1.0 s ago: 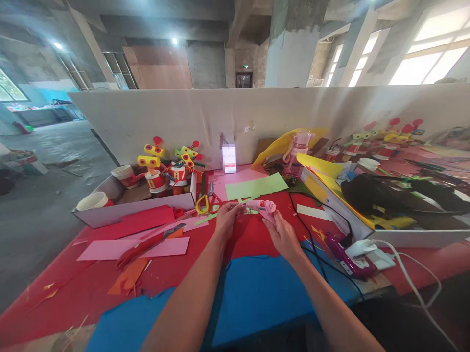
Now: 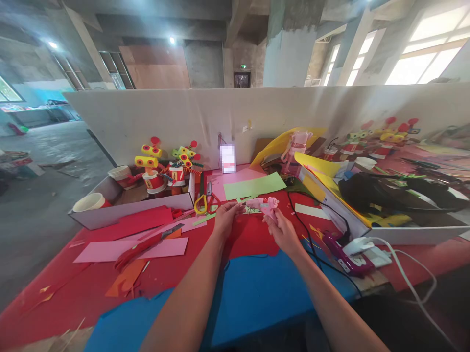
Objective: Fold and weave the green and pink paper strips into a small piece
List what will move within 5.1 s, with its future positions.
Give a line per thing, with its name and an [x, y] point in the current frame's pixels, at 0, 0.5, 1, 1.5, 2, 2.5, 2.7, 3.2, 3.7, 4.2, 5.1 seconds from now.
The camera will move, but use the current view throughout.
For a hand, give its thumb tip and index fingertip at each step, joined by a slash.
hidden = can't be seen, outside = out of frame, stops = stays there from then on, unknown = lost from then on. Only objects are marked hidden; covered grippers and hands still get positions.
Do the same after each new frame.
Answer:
pink hot glue gun: [265, 205] [281, 198] [284, 202] [287, 204] stops
small folded green paper strip piece: [240, 203] [240, 201] [242, 202] [245, 205] [245, 206] [246, 205] [246, 206] [247, 209] stops
left hand: [242, 204]/[240, 206] [241, 203]/[239, 203] [242, 204]/[240, 204] [245, 206]/[243, 207] [247, 208]/[246, 208] [248, 208]/[246, 209] [249, 209]/[244, 206] [249, 208]/[245, 206] [245, 207]/[250, 205] [247, 209]/[253, 204] [247, 208]/[249, 206]
right hand: [265, 215]/[264, 217] [276, 206]/[278, 211] [283, 200]/[288, 204] [249, 206]/[244, 206] [246, 210]/[245, 206] [248, 209]/[247, 206] [248, 209]/[247, 207] [248, 210]/[248, 208] [249, 209]/[250, 208] stops

